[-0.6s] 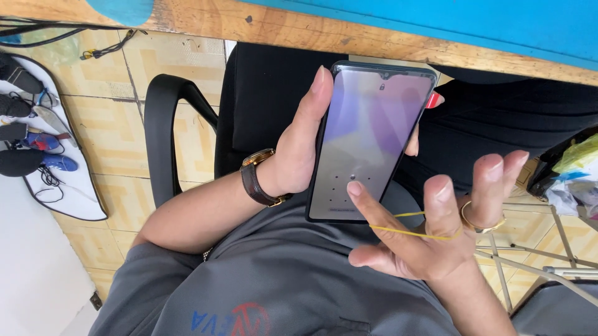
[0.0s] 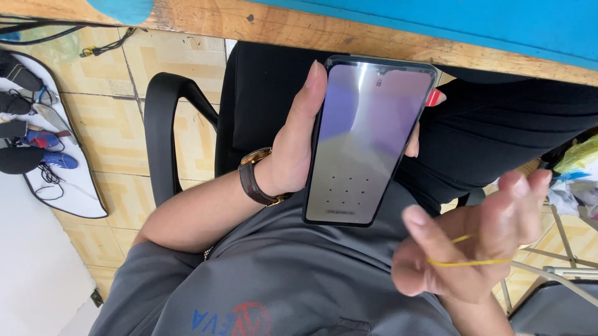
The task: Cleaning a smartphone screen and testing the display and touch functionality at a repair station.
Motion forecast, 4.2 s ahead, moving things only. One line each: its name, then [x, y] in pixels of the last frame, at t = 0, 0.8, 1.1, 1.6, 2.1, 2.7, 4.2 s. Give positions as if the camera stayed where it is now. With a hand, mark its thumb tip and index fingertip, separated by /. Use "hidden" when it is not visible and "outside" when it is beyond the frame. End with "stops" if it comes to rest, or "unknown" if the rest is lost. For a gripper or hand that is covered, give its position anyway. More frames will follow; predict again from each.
black smartphone: [366, 142] [378, 165] [370, 151] [367, 151] [372, 155] [351, 147] [385, 138]
yellow rubber band: [467, 261] [478, 180] [465, 200] [463, 190] [468, 196] [460, 166] hidden
left hand: [312, 65]/[390, 80] [348, 118]/[346, 154] [326, 84]/[398, 113] [322, 84]/[397, 113] [334, 95]/[391, 123] [281, 79]/[369, 80] [295, 137]/[378, 129]
right hand: [408, 291]/[402, 208] [391, 206]/[450, 123] [402, 219]/[399, 164] [388, 205]/[429, 146] [393, 220]/[416, 145] [409, 202]/[416, 152] [408, 207]/[413, 218]

